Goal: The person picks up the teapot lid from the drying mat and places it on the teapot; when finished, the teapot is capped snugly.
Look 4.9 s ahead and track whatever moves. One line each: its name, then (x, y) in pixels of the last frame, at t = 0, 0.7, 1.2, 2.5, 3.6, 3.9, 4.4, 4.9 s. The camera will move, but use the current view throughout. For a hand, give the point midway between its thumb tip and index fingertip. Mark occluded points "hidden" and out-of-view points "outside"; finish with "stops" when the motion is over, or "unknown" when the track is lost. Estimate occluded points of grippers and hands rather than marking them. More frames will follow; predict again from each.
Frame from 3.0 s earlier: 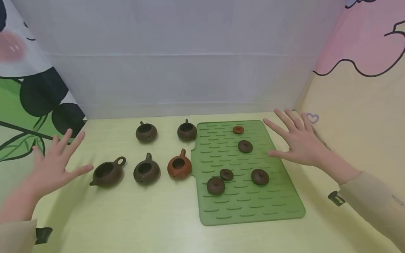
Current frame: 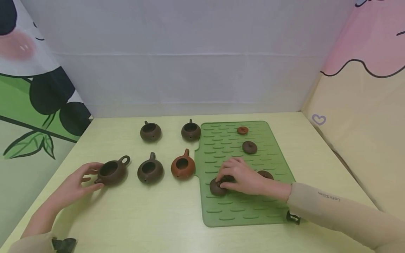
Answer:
large brown clay teapot lid: (218, 187) (199, 164) (159, 151) (104, 164) (110, 169) stops
right hand: (213, 184) (194, 162) (155, 148) (100, 158) (102, 164) (108, 157) (140, 145) (180, 149)

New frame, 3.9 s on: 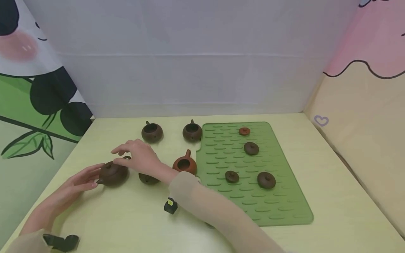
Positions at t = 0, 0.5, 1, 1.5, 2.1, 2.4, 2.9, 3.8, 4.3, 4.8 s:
small dark brown clay teapot lid: (232, 176) (232, 176) (232, 176) (232, 176) (232, 176) (232, 176) (232, 177) (232, 176) (230, 176) (222, 156)
left hand: (97, 173) (98, 173) (97, 173) (96, 174) (96, 174) (96, 174) (94, 173) (136, 166) (141, 169) (141, 170)
right hand: (108, 157) (141, 146) (182, 149) (213, 157) (225, 168) (226, 173) (226, 175) (226, 175) (225, 174) (218, 155)

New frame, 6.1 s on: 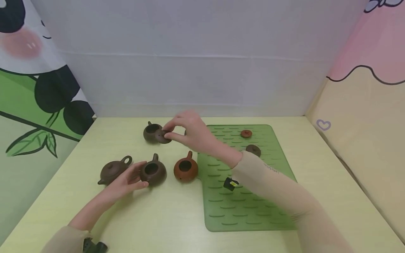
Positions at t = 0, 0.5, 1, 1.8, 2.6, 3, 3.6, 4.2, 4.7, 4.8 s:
small dark brown clay teapot lid: (163, 136) (150, 150) (150, 164) (150, 169) stops
left hand: (142, 171) (143, 170) (143, 170) (143, 171) (142, 171) (143, 171) (141, 169) (163, 162) (178, 166) (178, 166)
right hand: (159, 135) (146, 148) (145, 161) (145, 167) (146, 167) (165, 157) (203, 154) (225, 157) (235, 154) (236, 152)

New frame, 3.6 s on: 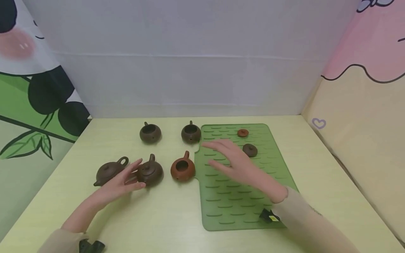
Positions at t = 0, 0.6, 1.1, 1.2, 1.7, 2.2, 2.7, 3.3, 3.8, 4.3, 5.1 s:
small red clay teapot lid: (243, 133) (243, 133) (243, 133) (243, 133) (243, 133) (243, 133) (243, 133) (242, 132) (232, 124) (209, 132) (181, 158)
left hand: (138, 170) (160, 162) (175, 166) stops
right hand: (200, 154) (221, 157) (232, 154) (233, 152) (237, 133) (235, 124) (238, 128) (237, 130) (227, 124) (204, 133) (179, 158)

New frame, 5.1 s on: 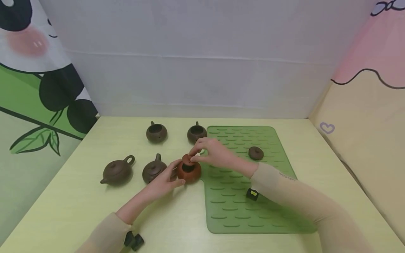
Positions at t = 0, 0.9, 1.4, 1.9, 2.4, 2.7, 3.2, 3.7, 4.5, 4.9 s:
small red clay teapot lid: (189, 160) (188, 167) stops
right hand: (185, 159) (183, 165) (183, 165) (183, 166) (183, 165) (183, 166) (183, 166) (183, 166) (220, 146) (241, 154)

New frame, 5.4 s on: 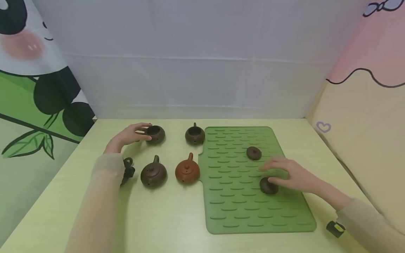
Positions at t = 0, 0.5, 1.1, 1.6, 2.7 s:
large brown clay teapot lid: (269, 186) (269, 186) (255, 170) (217, 137) (156, 111)
right hand: (258, 174) (265, 184) (249, 168) (211, 135) (151, 108)

